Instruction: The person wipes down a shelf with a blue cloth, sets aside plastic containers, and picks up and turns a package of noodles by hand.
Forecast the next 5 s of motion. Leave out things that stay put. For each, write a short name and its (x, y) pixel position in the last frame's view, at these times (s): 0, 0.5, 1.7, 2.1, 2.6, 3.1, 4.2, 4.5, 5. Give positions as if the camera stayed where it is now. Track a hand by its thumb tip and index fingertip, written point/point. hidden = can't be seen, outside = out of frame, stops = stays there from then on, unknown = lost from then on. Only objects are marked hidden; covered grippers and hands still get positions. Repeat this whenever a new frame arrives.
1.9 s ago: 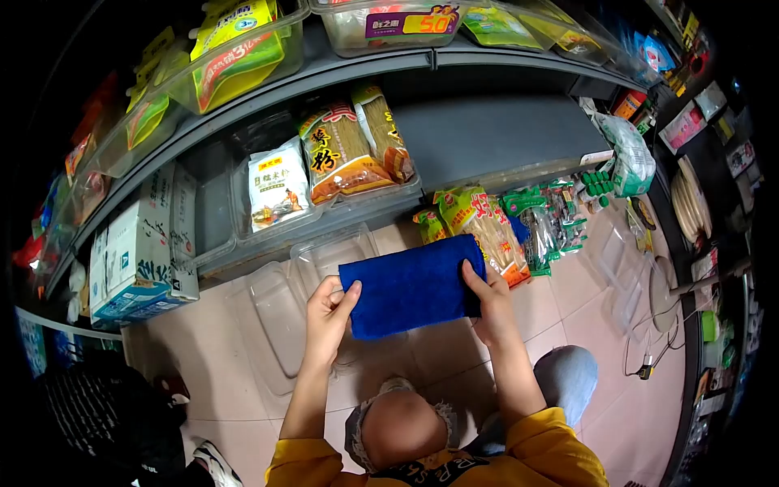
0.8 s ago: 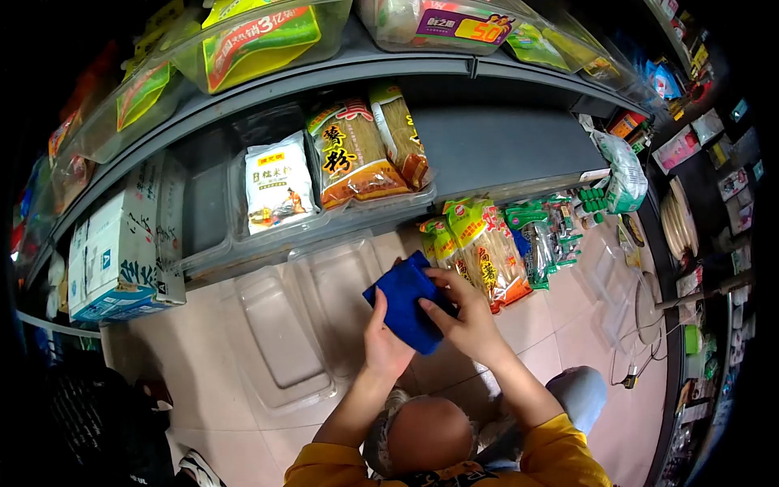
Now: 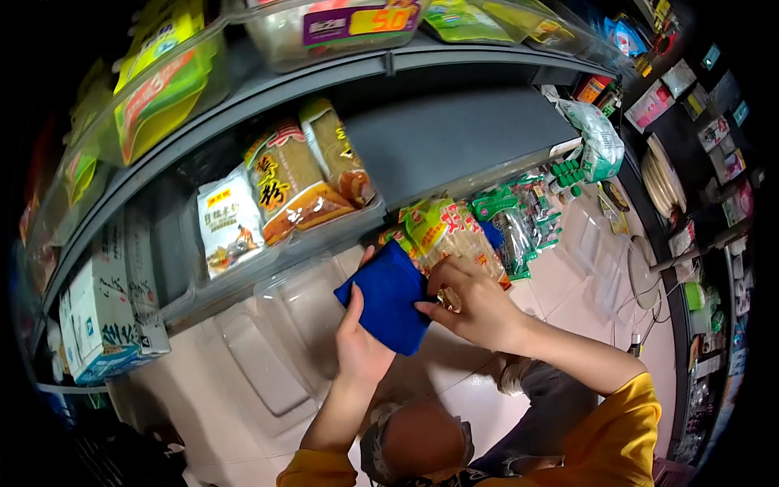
blue cloth: (388, 296) (490, 233) (389, 172) (381, 174) (377, 191) (386, 188) (412, 178) (432, 170) (466, 158)
left hand: (352, 283)/(372, 252) (487, 205)/(481, 206) (396, 221)/(386, 206) (396, 223)/(394, 205) (397, 223)/(396, 205) (396, 218)/(393, 203) (411, 220)/(402, 209) (418, 199)/(416, 188) (430, 198)/(419, 193)
right hand: (432, 303)/(438, 290) (494, 228)/(481, 225) (403, 173)/(400, 156) (386, 185)/(379, 168) (389, 204)/(379, 201) (399, 196)/(391, 194) (427, 186)/(414, 182) (445, 181)/(434, 176) (480, 167)/(469, 158)

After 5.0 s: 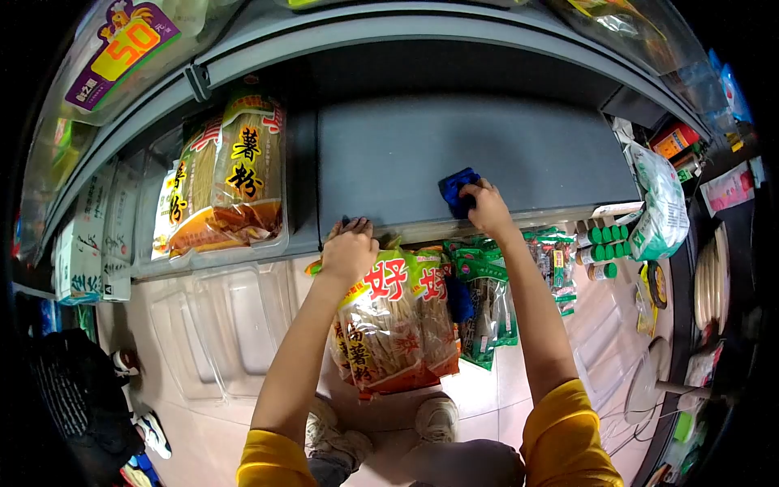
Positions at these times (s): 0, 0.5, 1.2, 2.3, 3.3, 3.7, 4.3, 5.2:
blue cloth: (458, 192) (374, 191) (425, 180) (342, 194) (334, 185) (358, 156) (432, 127) (377, 180)
right hand: (473, 210)/(462, 194) (377, 208)/(364, 193) (439, 203)/(421, 185) (370, 204)/(342, 197) (355, 192)/(331, 189) (377, 170)/(354, 155) (448, 129)/(448, 113) (395, 199)/(384, 179)

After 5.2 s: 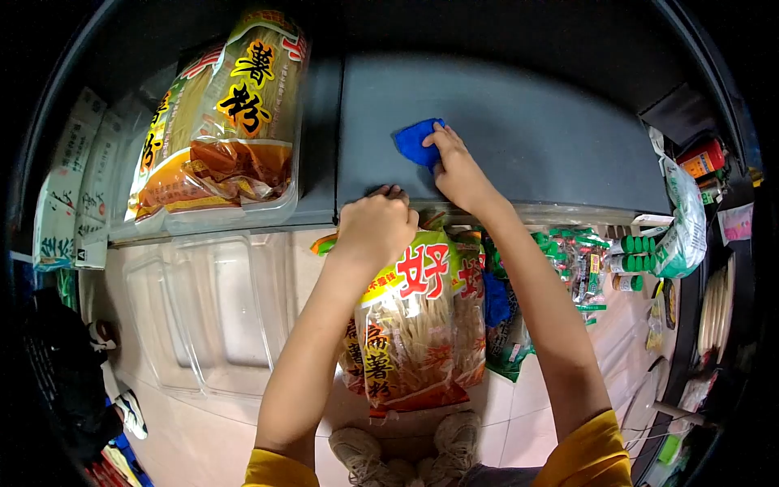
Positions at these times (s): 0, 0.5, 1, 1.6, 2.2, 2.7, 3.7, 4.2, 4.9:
blue cloth: (419, 141) (366, 146) (497, 163) (476, 175) (429, 156) (365, 131) (366, 83) (397, 76) (436, 70)
left hand: (406, 210)/(401, 201) (407, 210)/(398, 208) (406, 210)/(395, 207) (406, 211)/(399, 202) (407, 210)/(401, 205) (414, 215)/(399, 217) (422, 217)/(403, 223) (425, 223)/(412, 226) (428, 217)/(403, 223)
right hand: (438, 168)/(428, 141) (392, 158)/(359, 154) (522, 182)/(499, 164) (508, 205)/(480, 187) (448, 182)/(428, 155) (383, 146)/(362, 128) (375, 91)/(367, 76) (361, 67)/(359, 58) (433, 78)/(438, 66)

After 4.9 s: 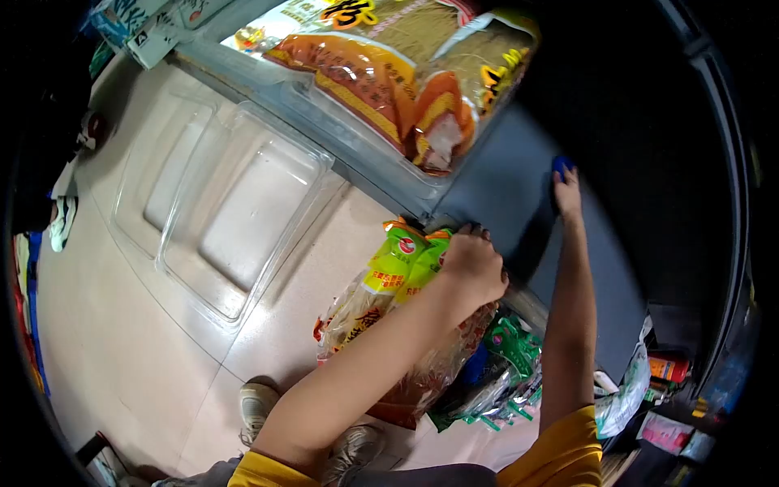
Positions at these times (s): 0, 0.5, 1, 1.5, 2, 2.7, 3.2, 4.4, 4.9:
blue cloth: (561, 167) (562, 219) (517, 232) (533, 256) (454, 189) (539, 272) (550, 282) (567, 287) (575, 312)
left hand: (505, 279)/(477, 265) (507, 273)/(485, 240) (510, 275)/(489, 238) (502, 257)/(492, 223) (393, 238)/(411, 216) (520, 289)/(524, 268) (523, 306)/(531, 279) (530, 317)/(527, 306) (526, 312)/(536, 295)
right hand: (557, 171)/(563, 164) (558, 237)/(564, 217) (516, 258)/(512, 230) (528, 290)/(525, 263) (456, 225)/(438, 199) (535, 297)/(525, 283) (546, 310)/(536, 296) (569, 304)/(562, 289) (572, 335)/(564, 323)

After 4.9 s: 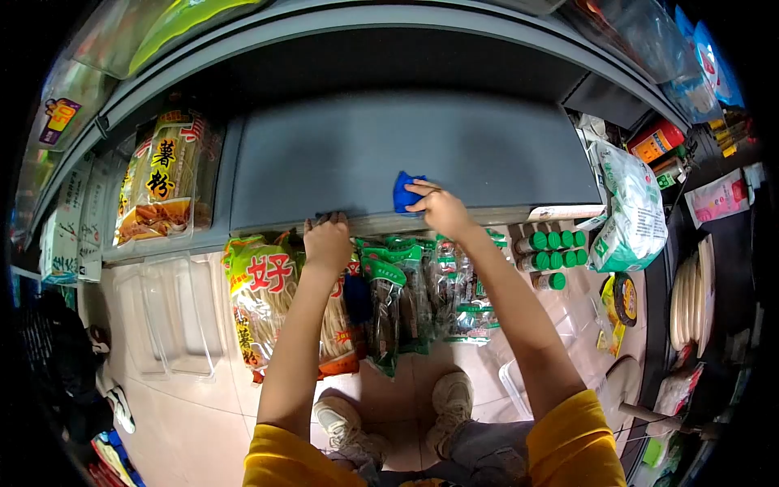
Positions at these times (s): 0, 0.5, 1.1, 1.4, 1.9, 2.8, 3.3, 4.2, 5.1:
blue cloth: (407, 192) (468, 187) (501, 198) (567, 290) (542, 310) (532, 323) (540, 317) (522, 264) (491, 269)
left hand: (341, 234)/(340, 216) (340, 238)/(339, 222) (340, 234)/(337, 230) (342, 238)/(337, 230) (431, 264)/(434, 235) (521, 285)/(508, 280) (506, 243)/(502, 239) (465, 247)/(456, 217) (436, 208)/(445, 206)
right hand: (429, 211)/(406, 210) (485, 198)/(468, 189) (520, 199)/(506, 183) (569, 282)/(568, 272) (566, 299)/(553, 296) (566, 317)/(567, 315) (573, 342)/(581, 308) (585, 268)/(583, 275) (570, 226)/(571, 248)

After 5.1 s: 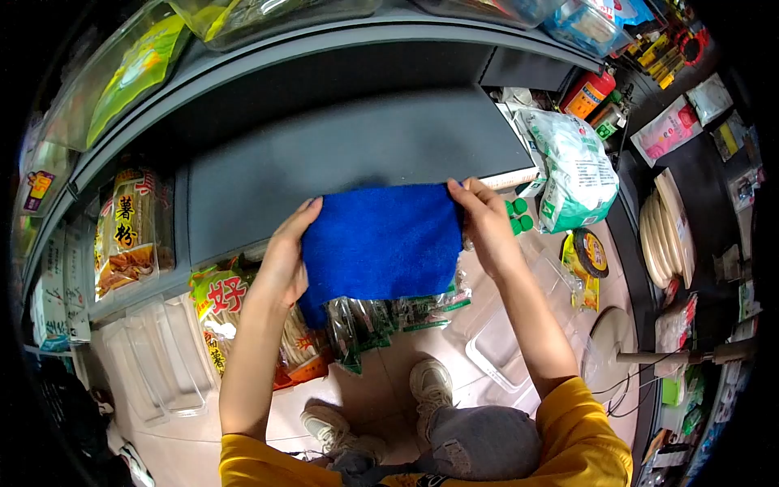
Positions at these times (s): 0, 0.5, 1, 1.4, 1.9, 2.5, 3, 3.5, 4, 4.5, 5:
blue cloth: (383, 241) (370, 222) (384, 206) (388, 235) (362, 232) (380, 218) (274, 177) (263, 206) (280, 190) (335, 160) (330, 165)
left hand: (318, 200)/(334, 198) (330, 209)/(338, 200) (311, 194)/(309, 201) (332, 214)/(337, 220) (346, 221)/(349, 213) (316, 232)/(324, 226) (268, 254)/(254, 239) (265, 259)/(254, 241) (267, 257)/(255, 238) stops
right hand: (454, 185)/(462, 205) (443, 204)/(445, 197) (491, 178)/(500, 184) (430, 190)/(437, 181) (390, 229)/(394, 196) (383, 201)/(377, 202) (276, 186)/(284, 184) (264, 218)/(253, 205) (274, 196)/(269, 181) (332, 167)/(329, 151) (325, 174)/(318, 158)

